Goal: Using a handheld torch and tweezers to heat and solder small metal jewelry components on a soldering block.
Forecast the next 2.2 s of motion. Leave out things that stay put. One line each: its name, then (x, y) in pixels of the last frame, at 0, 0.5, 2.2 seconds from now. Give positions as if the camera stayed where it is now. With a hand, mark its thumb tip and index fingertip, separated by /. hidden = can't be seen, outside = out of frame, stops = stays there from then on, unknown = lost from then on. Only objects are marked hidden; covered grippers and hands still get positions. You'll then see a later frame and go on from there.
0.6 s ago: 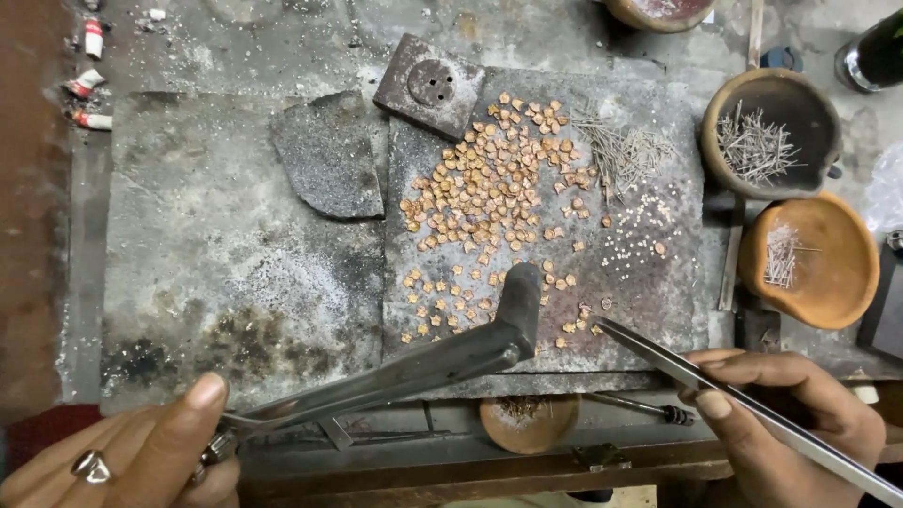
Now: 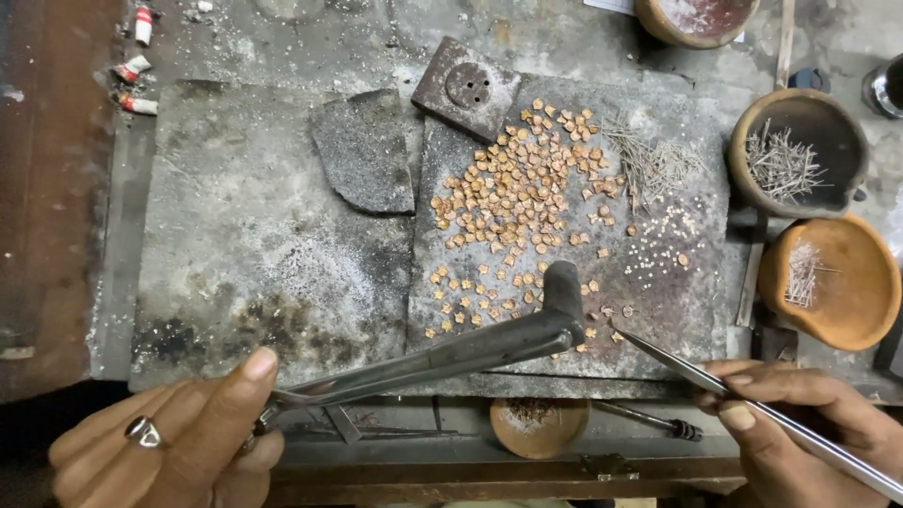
long steel tweezers: (762, 415) (757, 427) (846, 303)
right hand: (723, 401)/(739, 388) (725, 428)/(731, 407) (808, 295)/(840, 279)

